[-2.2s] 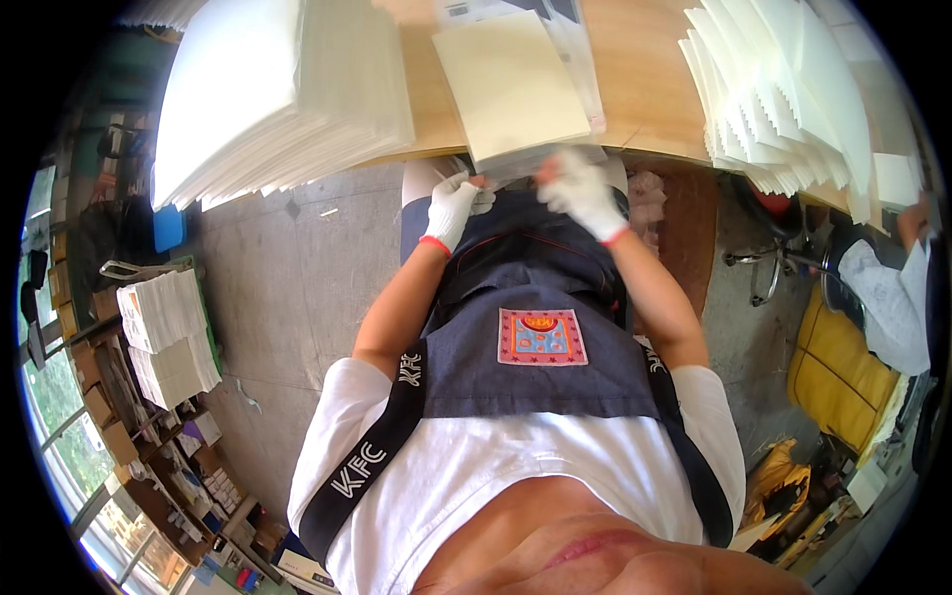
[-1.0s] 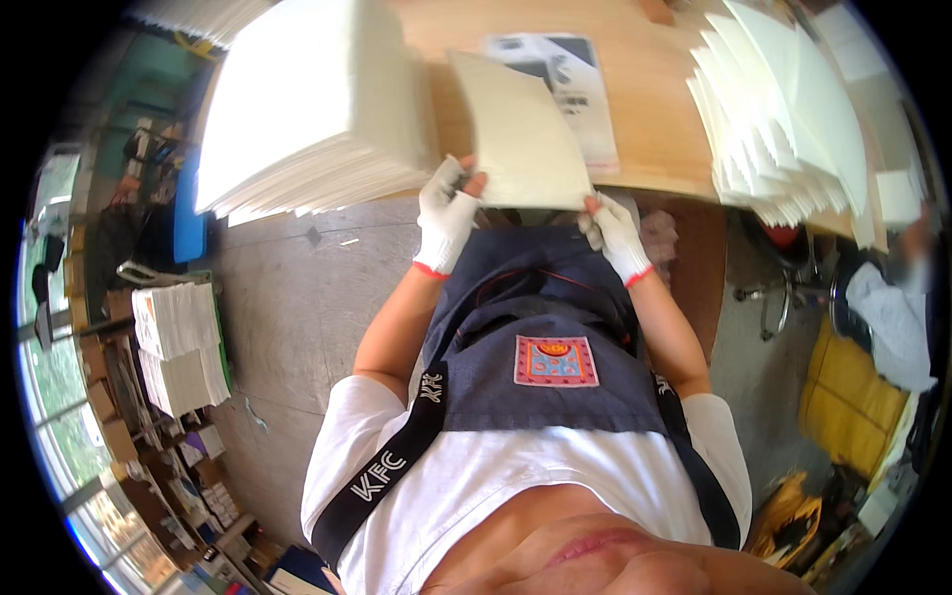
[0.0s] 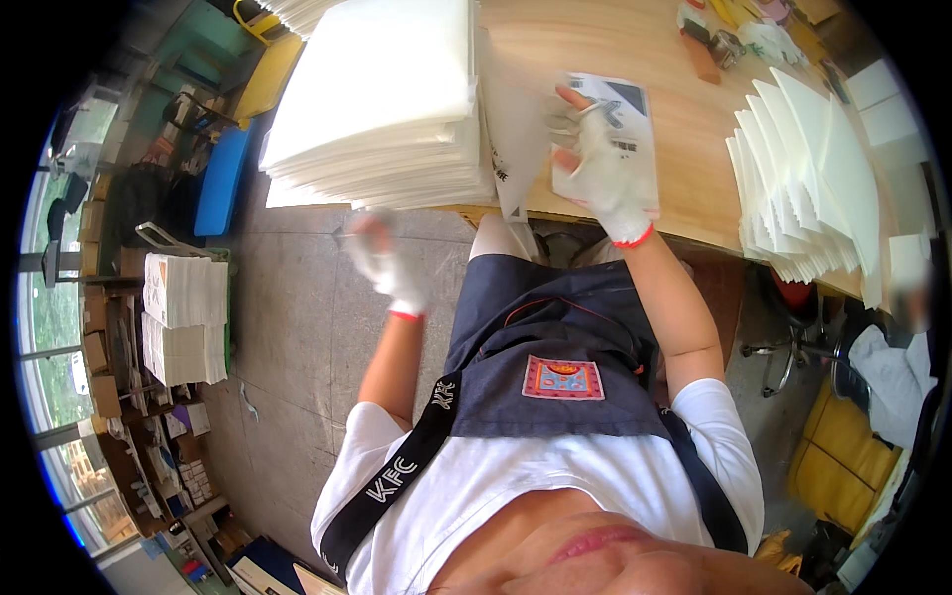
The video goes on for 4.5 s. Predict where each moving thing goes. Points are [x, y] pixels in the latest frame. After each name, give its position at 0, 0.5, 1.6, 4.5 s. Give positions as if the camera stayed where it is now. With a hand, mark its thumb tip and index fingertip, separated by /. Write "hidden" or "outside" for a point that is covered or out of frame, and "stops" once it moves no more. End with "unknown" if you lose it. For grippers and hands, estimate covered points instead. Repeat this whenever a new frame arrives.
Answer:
cream paper booklet: [826, 156] [826, 156] [826, 156] [841, 207]
clear printed plastic sleeve: [521, 134] [530, 142] [648, 73] [602, 139]
left hand: [377, 231]/[375, 215] [526, 206]/[522, 187] [554, 224]/[552, 191] [573, 189]/[584, 180]
right hand: [540, 146]/[558, 100] [563, 141]/[577, 135] [635, 76]/[627, 64] [849, 268]/[844, 252]

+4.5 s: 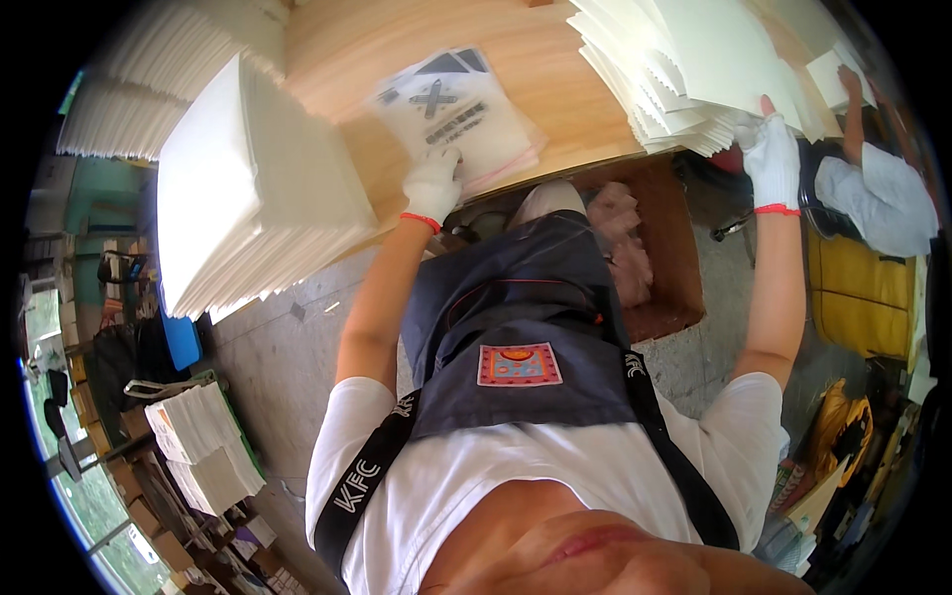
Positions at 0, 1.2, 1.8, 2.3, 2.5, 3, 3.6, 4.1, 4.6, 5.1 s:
cream paper booklet: [721, 52] [534, 198] [518, 202] [455, 142] [451, 145] [448, 147] [445, 153] [444, 172] [425, 154] [187, 187]
clear printed plastic sleeve: [446, 119] [440, 116] [430, 135] [458, 147] [454, 152] [451, 153] [448, 159] [444, 172] [424, 154] [185, 189]
left hand: [451, 177]/[457, 163] [427, 182]/[440, 162] [492, 191]/[486, 177] [494, 228]/[502, 220] [491, 236]/[499, 227] [446, 240]/[455, 237] [440, 237]/[437, 231] [426, 238]/[421, 250] [404, 218]/[386, 228] [174, 278]/[168, 259]
right hand: [766, 110]/[754, 97] [603, 223]/[600, 211] [590, 227]/[582, 214] [516, 193]/[501, 185] [517, 205]/[499, 205] [462, 239]/[463, 228] [609, 232]/[607, 216] [513, 196]/[529, 195] [507, 187]/[503, 203] [251, 175]/[292, 195]

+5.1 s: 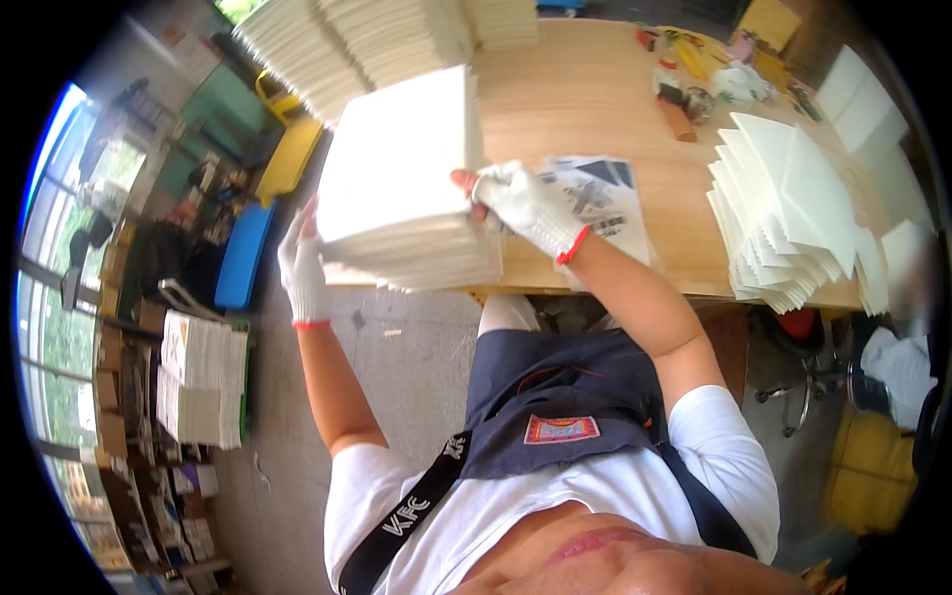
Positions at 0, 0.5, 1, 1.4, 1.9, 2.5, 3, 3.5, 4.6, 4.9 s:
cream paper booklet: [796, 178] [816, 189] [825, 214] [837, 223] [663, 307] [650, 295] [634, 289] [632, 288] [603, 233] [602, 232]
clear printed plastic sleeve: [595, 208] [595, 208] [595, 208] [597, 222] [593, 208] [591, 205] [578, 197] [582, 201] [600, 239] [600, 238]
left hand: [315, 217]/[314, 198] [430, 340]/[433, 326] [520, 325]/[526, 319] [592, 284]/[597, 264] [585, 265]/[586, 249] [563, 250]/[573, 241] [539, 240]/[556, 218] [544, 249]/[561, 231] [594, 315]/[598, 311] [559, 304]/[564, 305]
right hand: [454, 177]/[476, 213] [829, 271]/[818, 271] [860, 288]/[849, 285] [847, 287]/[848, 279] [721, 348]/[714, 327] [693, 342]/[690, 332] [678, 336]/[676, 326] [672, 336]/[672, 324] [631, 304]/[613, 292] [604, 311]/[592, 305]

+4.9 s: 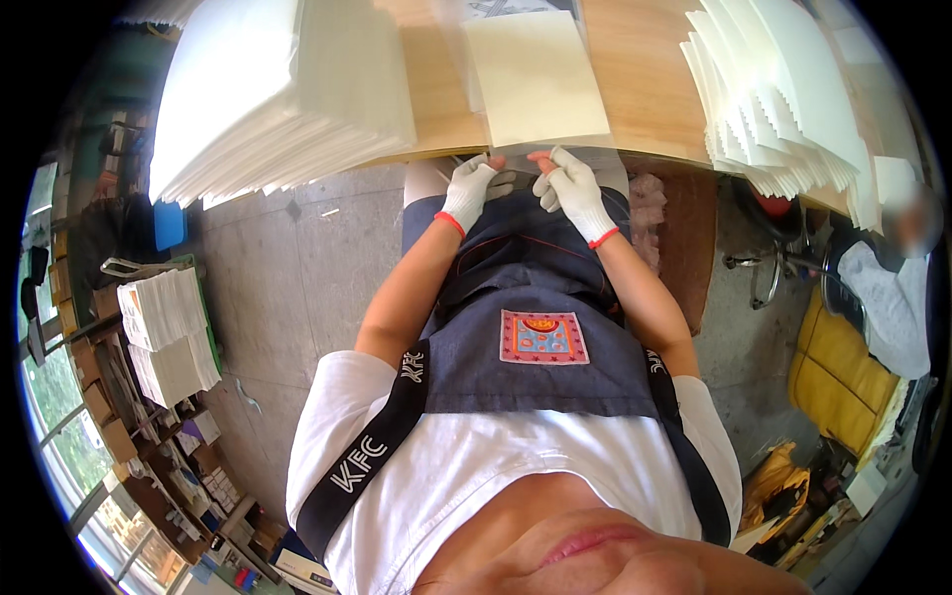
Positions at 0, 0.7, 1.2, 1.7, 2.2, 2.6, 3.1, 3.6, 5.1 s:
cream paper booklet: [537, 77] [534, 85] [534, 84] [526, 92] [521, 94] [523, 92] [516, 103] [402, 28] [230, 47]
clear printed plastic sleeve: [537, 85] [536, 94] [535, 92] [527, 101] [522, 102] [524, 100] [515, 103] [403, 28] [230, 47]
left hand: [494, 162]/[501, 162] [480, 176]/[487, 179] [479, 173]/[484, 172] [470, 179]/[476, 178] [466, 181]/[471, 187] [478, 178]/[479, 170] [462, 154]/[455, 163] [270, 153]/[280, 147] [428, 197]/[433, 192]
right hand: [547, 170]/[533, 163] [688, 201]/[691, 200] [500, 188]/[496, 176] [593, 190]/[581, 178] [672, 160]/[675, 171] [609, 190]/[603, 157] [602, 150]/[601, 162] [531, 73]/[510, 76] [814, 132]/[794, 139]

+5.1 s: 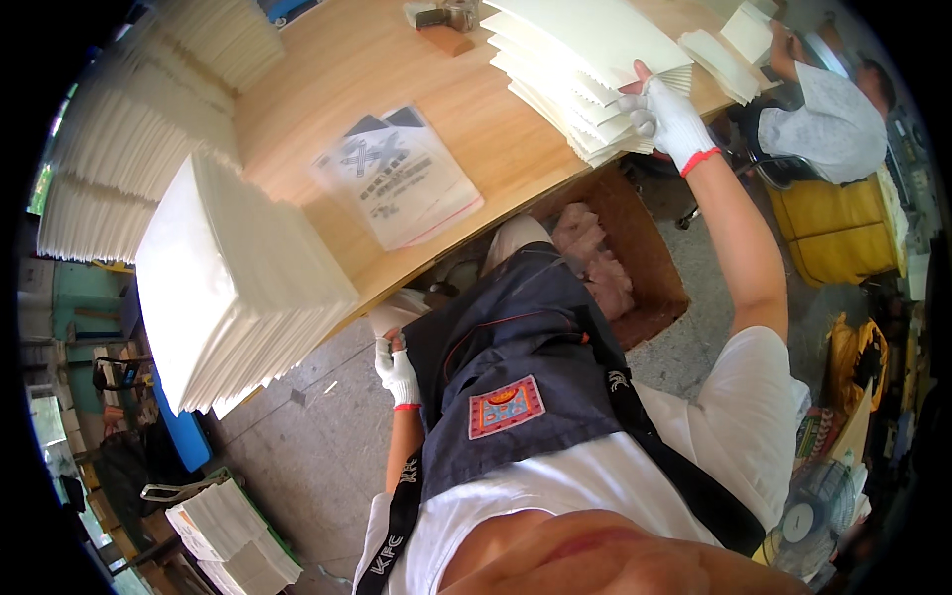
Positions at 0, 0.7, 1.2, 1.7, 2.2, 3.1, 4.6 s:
cream paper booklet: [595, 30] [595, 30] [614, 22] [507, 122] [479, 204] [459, 227] [424, 202]
clear printed plastic sleeve: [396, 181] [396, 181] [396, 181] [386, 186] [377, 172] [409, 187] [429, 206]
left hand: [395, 336]/[397, 330] [396, 335]/[400, 331] [398, 297]/[398, 288] [386, 225]/[387, 213] [381, 223]/[382, 208] [484, 267]/[482, 260] [436, 292]/[446, 289]
right hand: [632, 70]/[625, 90] [634, 74]/[628, 98] [676, 31]/[657, 40] [619, 110]/[600, 106] [550, 217]/[543, 207] [517, 257]/[507, 253] [457, 287]/[456, 276]

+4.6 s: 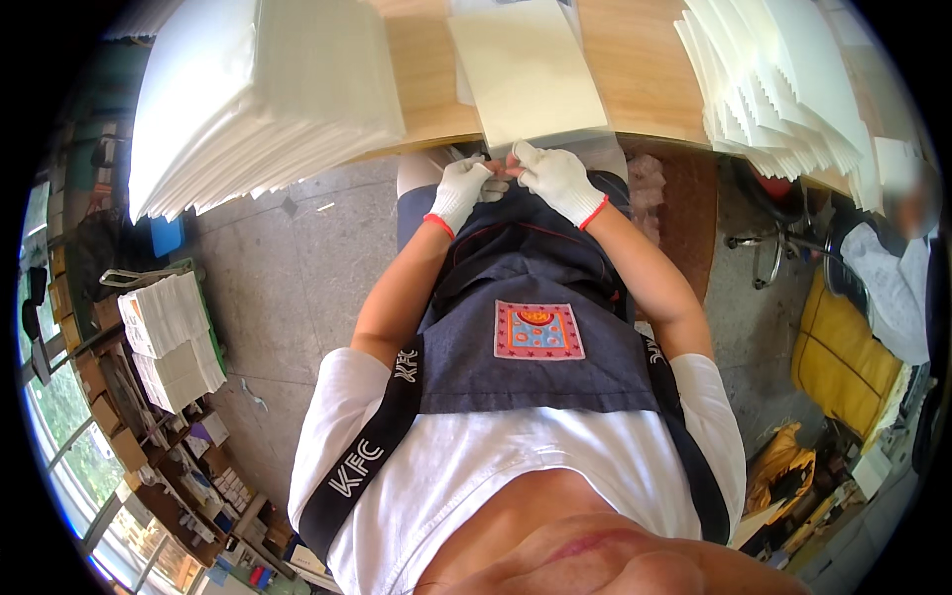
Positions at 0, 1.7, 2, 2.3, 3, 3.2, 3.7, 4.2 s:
cream paper booklet: [527, 71] [528, 72] [209, 54] [204, 53] [194, 58] stops
cream paper booklet: hidden [829, 52] [829, 52] [829, 52] [806, 48] [814, 55] [715, 57] [599, 155]
clear printed plastic sleeve: [528, 79] [528, 72] [211, 53] [204, 53] [194, 58] stops
left hand: [489, 165]/[499, 167] [477, 113]/[467, 122] [118, 182]/[133, 175] [151, 191]/[152, 170] [436, 176]/[441, 165] [477, 133]/[485, 115] [485, 107]/[496, 86] [472, 91]/[485, 76]
right hand: [515, 173]/[519, 162] [590, 118]/[578, 129] outside/[404, 11] [329, 6]/[346, 32] [825, 122]/[808, 113] [853, 127]/[841, 117] [800, 152]/[788, 129] [650, 211]/[645, 192]

